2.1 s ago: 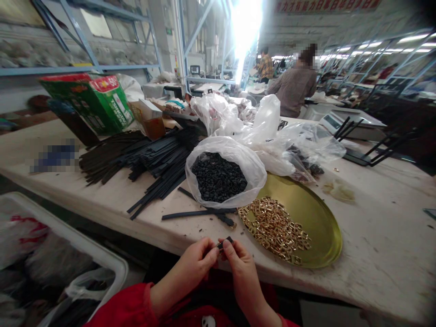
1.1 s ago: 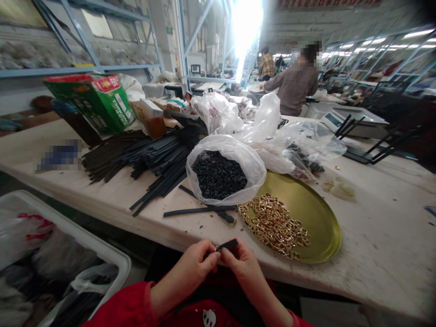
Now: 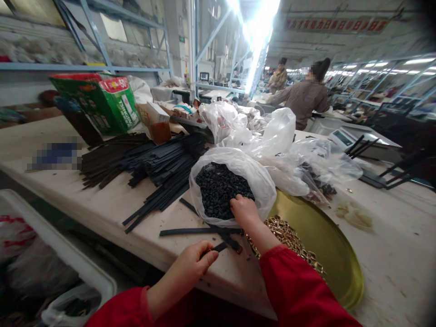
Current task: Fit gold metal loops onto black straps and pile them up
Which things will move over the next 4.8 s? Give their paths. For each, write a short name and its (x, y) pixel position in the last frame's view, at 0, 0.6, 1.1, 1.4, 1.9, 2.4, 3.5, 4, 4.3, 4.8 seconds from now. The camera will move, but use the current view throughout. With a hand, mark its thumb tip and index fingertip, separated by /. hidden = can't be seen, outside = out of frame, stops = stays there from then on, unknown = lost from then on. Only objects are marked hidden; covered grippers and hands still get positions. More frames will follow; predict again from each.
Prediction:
black strap: (217, 249) (211, 245) (210, 249) (214, 259) (216, 273) (217, 281) (209, 288) (217, 303) (224, 294) (219, 294)
gold metal loop: hidden hidden hidden hidden hidden hidden (216, 281) (231, 297) (243, 282) (241, 287)
small black keeper band: hidden (234, 213) (223, 247) (227, 249) (226, 266) (225, 274) (224, 292) (219, 312) (227, 290) (224, 293)
left hand: (217, 252)/(213, 262) (215, 247)/(214, 254) (214, 249)/(217, 252) (217, 260)/(219, 269) (216, 278)/(220, 289) (222, 284)/(225, 296) (216, 285)/(211, 287) (223, 302)/(221, 298) (229, 304)/(227, 299) (219, 300)/(221, 297)
right hand: (234, 207)/(233, 208) (234, 209)/(232, 206) (228, 248)/(228, 248) (231, 254)/(229, 246) (230, 265)/(216, 260) (231, 268)/(217, 264) (229, 286)/(221, 285) (230, 313)/(235, 308) (230, 280)/(235, 278) (224, 290)/(220, 291)

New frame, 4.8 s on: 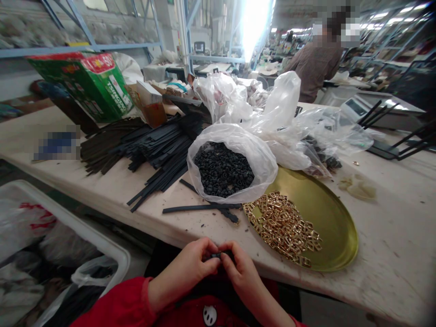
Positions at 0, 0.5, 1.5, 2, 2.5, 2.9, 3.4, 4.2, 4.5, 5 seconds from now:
black strap: (216, 257) (218, 259) (220, 270) (215, 258) (202, 211) (195, 212) stops
black strap: hidden hidden hidden hidden hidden (147, 187) (190, 231) (186, 237) (191, 240) (210, 228)
gold metal loop: (236, 251) (235, 256) (228, 257) (225, 257) hidden hidden hidden hidden hidden hidden
small black keeper band: hidden hidden hidden hidden hidden hidden hidden hidden (227, 185) (224, 214)
left hand: (216, 262)/(219, 259) (213, 263)/(216, 262) (217, 278)/(225, 266) (213, 266)/(213, 275) (203, 199)/(201, 201) (182, 178)/(179, 175) (194, 240)/(194, 234) (198, 219)/(206, 228) (200, 229)/(209, 226) (205, 236)/(214, 238)
right hand: (222, 254)/(218, 255) (224, 257)/(223, 260) (224, 275)/(218, 266) (223, 260)/(215, 252) (231, 212)/(229, 207) (231, 219)/(226, 212) (198, 264)/(187, 259) (226, 190)/(226, 190) (229, 186)/(225, 187) (226, 212)/(220, 207)

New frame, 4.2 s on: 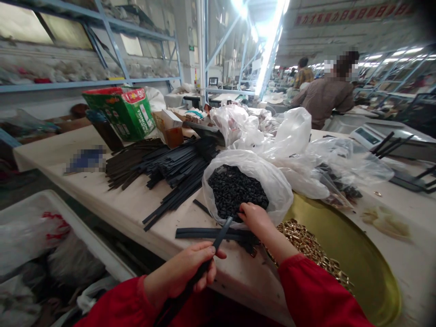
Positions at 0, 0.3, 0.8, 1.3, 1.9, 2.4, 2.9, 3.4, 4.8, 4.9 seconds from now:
black strap: (204, 265) (208, 269) (229, 258) (234, 269) (234, 289) (240, 283) (245, 285) (237, 269) (243, 284) (242, 284)
gold metal loop: hidden hidden hidden hidden hidden hidden (316, 254) (248, 274) (234, 285) (232, 287)
small black keeper band: hidden (242, 210) (245, 244) (238, 264) hidden hidden hidden hidden hidden hidden
left hand: (217, 246)/(224, 257) (219, 258)/(227, 254) (225, 266)/(232, 270) (231, 273)/(226, 291) (236, 289)/(234, 307) (241, 290)/(242, 273) (244, 287)/(241, 301) (247, 275)/(246, 279) (238, 296)/(236, 306) (239, 296)/(235, 307)
right hand: (241, 214)/(240, 214) (244, 210)/(240, 211) (248, 242)/(239, 235) (238, 267)/(231, 256) (235, 288)/(232, 282) (252, 280)/(248, 282) (312, 254)/(309, 258) (247, 274)/(249, 274) (240, 290)/(238, 291) (241, 289)/(237, 295)

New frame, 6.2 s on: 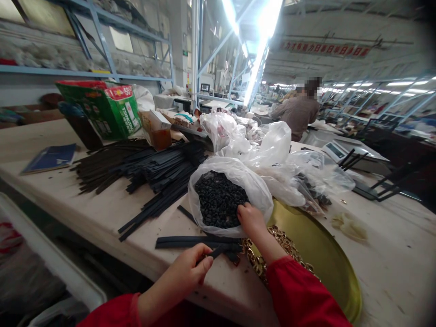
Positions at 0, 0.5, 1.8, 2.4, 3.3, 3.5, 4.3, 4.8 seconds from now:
black strap: (213, 254) (214, 259) (211, 299) (220, 322) outside outside (218, 295) (191, 246)
gold metal loop: hidden hidden (219, 287) (231, 308) (237, 312) (234, 305) (223, 280) hidden
small black keeper band: hidden (226, 246) (224, 294) (222, 318) (220, 322) hidden hidden hidden
left hand: (214, 259)/(215, 263) (217, 254)/(218, 257) (217, 290)/(213, 278) (221, 311)/(216, 311) outside/(222, 326) outside (219, 295)/(217, 298) (189, 207)/(188, 210)
right hand: (241, 213)/(238, 216) (225, 252)/(229, 244) (229, 285)/(225, 287) (229, 316)/(233, 322) (222, 312)/(225, 317) outside (224, 283)/(217, 276) (228, 243)/(229, 235)

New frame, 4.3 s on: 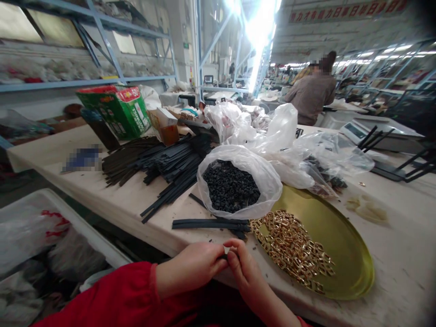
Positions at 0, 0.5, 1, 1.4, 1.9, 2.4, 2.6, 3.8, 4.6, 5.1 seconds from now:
black strap: (224, 256) (203, 227) (202, 227) (206, 228) stops
black strap: hidden (158, 205) (182, 185) (221, 240) (207, 248) (214, 247) (225, 236) (227, 245) (228, 264) (227, 279)
small black keeper band: hidden hidden hidden hidden hidden (238, 223) (238, 228) (235, 242) (231, 265) hidden
left hand: (227, 260)/(226, 264) (198, 193)/(197, 196) (180, 186)/(183, 180) (222, 245)/(223, 251) (220, 231)/(224, 226) (225, 236)/(230, 239) (225, 239)/(228, 248) (222, 250)/(218, 264) (224, 266)/(222, 281) (225, 284)/(221, 298)
right hand: (231, 251)/(225, 247) (236, 222)/(236, 216) (237, 228)/(235, 219) (231, 216)/(229, 219) (245, 192)/(240, 191) (241, 220)/(241, 225) (241, 227)/(239, 222) (239, 241)/(238, 243) (233, 262)/(233, 267) (236, 286)/(234, 282)

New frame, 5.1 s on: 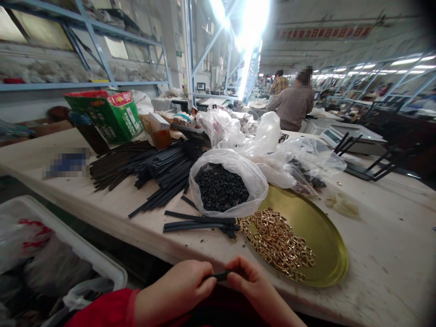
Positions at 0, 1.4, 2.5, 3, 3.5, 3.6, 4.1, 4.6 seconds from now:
black strap: (218, 276) (231, 237) (205, 267) (224, 245) (223, 247) (223, 249) (226, 255) (223, 239)
gold metal loop: hidden hidden hidden hidden hidden hidden (248, 229) (228, 242)
left hand: (215, 279)/(212, 293) (227, 259)/(222, 266) unknown
right hand: (225, 281)/(223, 277) (229, 238)/(220, 239) (209, 252)/(211, 251) (263, 206)/(258, 205) (264, 232)/(258, 225) (263, 232)/(257, 228) (252, 230)/(254, 233) (223, 244)/(222, 241)

